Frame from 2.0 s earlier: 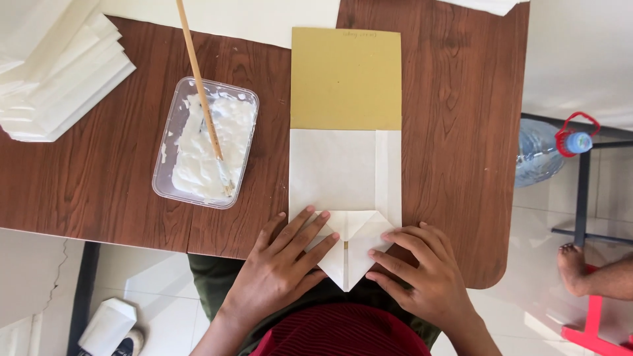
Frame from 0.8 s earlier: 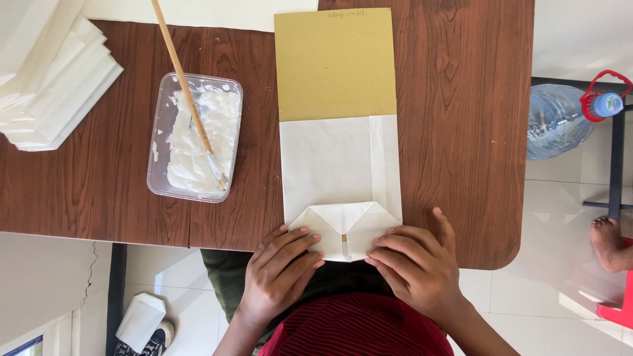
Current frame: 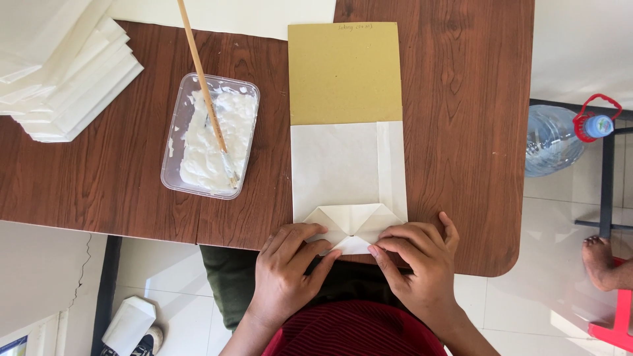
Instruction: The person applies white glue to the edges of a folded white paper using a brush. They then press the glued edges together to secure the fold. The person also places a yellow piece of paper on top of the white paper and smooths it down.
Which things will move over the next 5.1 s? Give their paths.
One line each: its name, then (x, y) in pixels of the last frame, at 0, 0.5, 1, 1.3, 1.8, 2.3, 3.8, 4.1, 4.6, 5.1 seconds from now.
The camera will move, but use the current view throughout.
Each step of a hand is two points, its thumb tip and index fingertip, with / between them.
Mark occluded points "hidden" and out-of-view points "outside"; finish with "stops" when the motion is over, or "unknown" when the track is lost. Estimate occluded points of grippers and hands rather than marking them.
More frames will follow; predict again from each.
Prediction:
left hand: (339, 249)/(327, 247) (336, 242)/(330, 243) (338, 236)/(332, 238) (336, 230)/(331, 235) (337, 227)/(333, 232) (337, 225)/(331, 231) (347, 212)/(328, 226) (349, 215)/(324, 221) (348, 219)/(325, 221) (357, 217)/(327, 215)
right hand: (372, 246)/(377, 250) (369, 244)/(372, 245) (369, 239)/(373, 241) (367, 235)/(371, 234) (367, 230)/(375, 232) (361, 225)/(372, 228) (355, 221)/(389, 230) (360, 231)/(397, 222) (377, 241)/(403, 221) (375, 240)/(406, 227)

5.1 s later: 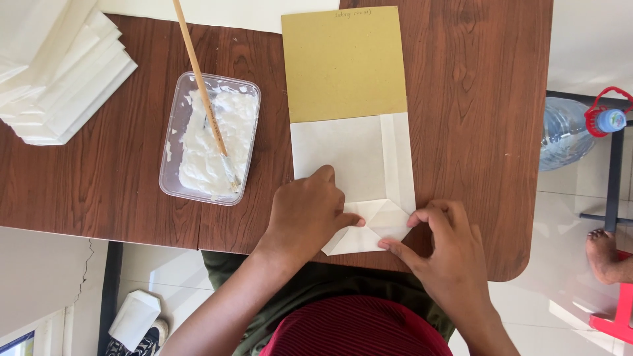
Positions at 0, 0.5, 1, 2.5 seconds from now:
folded white paper bag: (354, 181) (357, 181) (353, 178) (389, 239)
yellow cardboard template: (345, 71) (346, 71) (322, 80) (383, 121)
left hand: (363, 221)/(332, 219) (367, 220)/(332, 213) (363, 221)/(350, 196) (365, 313)/(377, 305)
right hand: (382, 245)/(414, 231) (325, 314)/(327, 264) (390, 259)/(383, 238) (373, 276)/(360, 260)

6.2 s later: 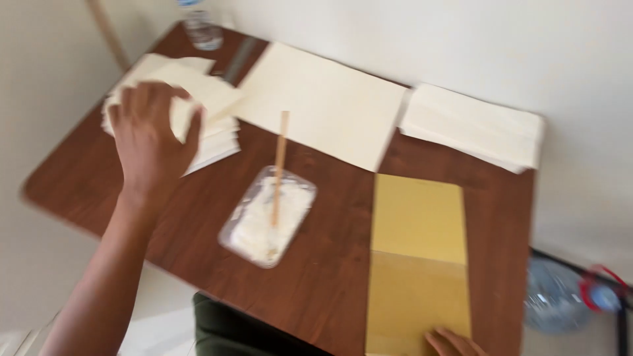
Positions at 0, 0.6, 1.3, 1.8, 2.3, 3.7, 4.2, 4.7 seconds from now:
yellow cardboard template: (419, 252) (438, 273) (445, 280) (486, 282) outside (453, 260) (450, 249) (446, 243)
white paper sheet: (318, 104) (324, 102) (328, 100) (361, 74) (425, 253) (367, 277) stops
left hand: (195, 108)/(185, 98) (374, 171)/(374, 155) (364, 124)/(367, 126) (460, 120)/(456, 108) (549, 335)/(536, 314) (380, 283)/(383, 246) (374, 279)/(378, 240) (373, 275)/(378, 236)
right hand: outside/(426, 334) outside/(442, 353) outside outside outside (449, 344)/(432, 322) outside/(443, 315) outside/(445, 323)

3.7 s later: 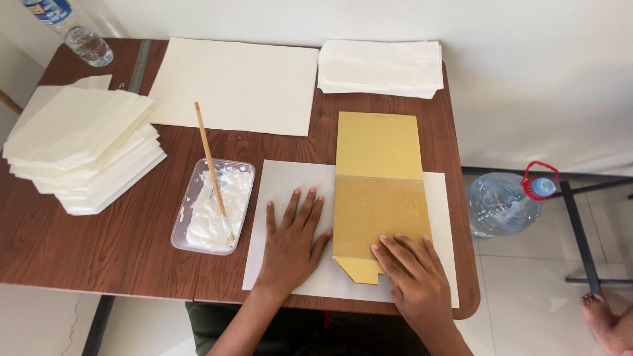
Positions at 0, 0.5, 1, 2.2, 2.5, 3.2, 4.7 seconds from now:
yellow cardboard template: (380, 188) (375, 188) (375, 188) (379, 181) (379, 180) (382, 183) (381, 161)
right hand: (398, 260)/(376, 247) (378, 287)/(387, 238) (390, 285)/(393, 246) (393, 272)/(394, 241) (394, 273)/(394, 241) (399, 276)/(397, 245) (400, 279)/(397, 247)

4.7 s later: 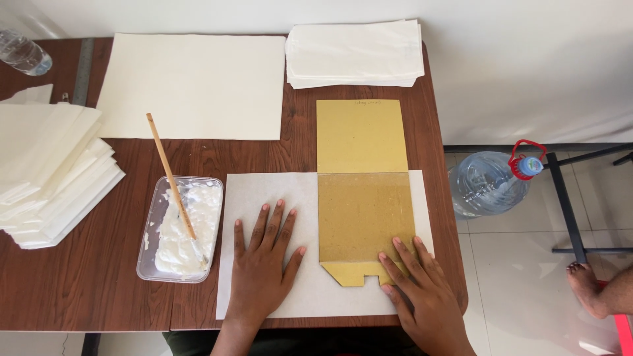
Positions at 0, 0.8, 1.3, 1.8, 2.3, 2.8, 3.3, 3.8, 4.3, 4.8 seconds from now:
white paper sheet: (311, 240) (311, 240) (306, 241) (361, 239) (350, 241) (354, 255) (356, 247) (356, 247) (359, 251) (361, 247)
left hand: (302, 248)/(294, 210) (258, 315)/(203, 294) (269, 315)/(249, 295) (358, 319)/(397, 315) (341, 260)/(349, 232) (358, 298)/(371, 247) (362, 291)/(369, 245) (356, 273)/(374, 243) (358, 268)/(370, 229) (372, 272)/(381, 220)
right hand: (386, 288)/(381, 255) (384, 295)/(379, 260) (382, 297)/(377, 263) (379, 306)/(384, 261) (392, 298)/(396, 261) (398, 291)/(411, 253) (398, 289)/(404, 259) (401, 285)/(402, 260) (416, 279)/(406, 257) (422, 280)/(412, 251)

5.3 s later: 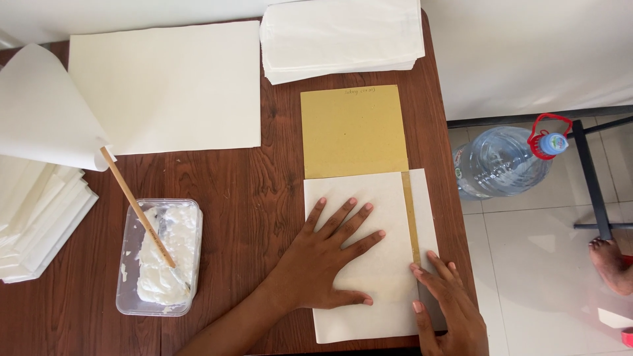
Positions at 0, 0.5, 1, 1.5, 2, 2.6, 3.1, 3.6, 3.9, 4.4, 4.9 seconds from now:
yellow cardboard template: (354, 138) (354, 138) (354, 138) (354, 138) (354, 138) (341, 152) (318, 141) (320, 142) (318, 141) stops
white paper sheet: (364, 255) (356, 272) (351, 271) (354, 268) (356, 267) (354, 273) (344, 257) (345, 259) stops
left hand: (375, 304)/(385, 232) (363, 294)/(373, 248) (363, 279)/(376, 236) (373, 274)/(377, 215) (375, 277)/(374, 206) (373, 286)/(370, 209) (361, 268)/(353, 193) (366, 276)/(363, 197) (367, 268)/(360, 193) (323, 215)/(327, 178) (319, 208)/(329, 175)
right hand: (420, 298)/(417, 273) (424, 294)/(414, 264) (422, 295)/(409, 266) (413, 294)/(410, 266) (416, 296)/(411, 267) (411, 293)/(410, 269) (401, 308)/(401, 281) (408, 304)/(394, 282) (396, 308)/(392, 282) (398, 295)/(394, 273) outside/(281, 313)

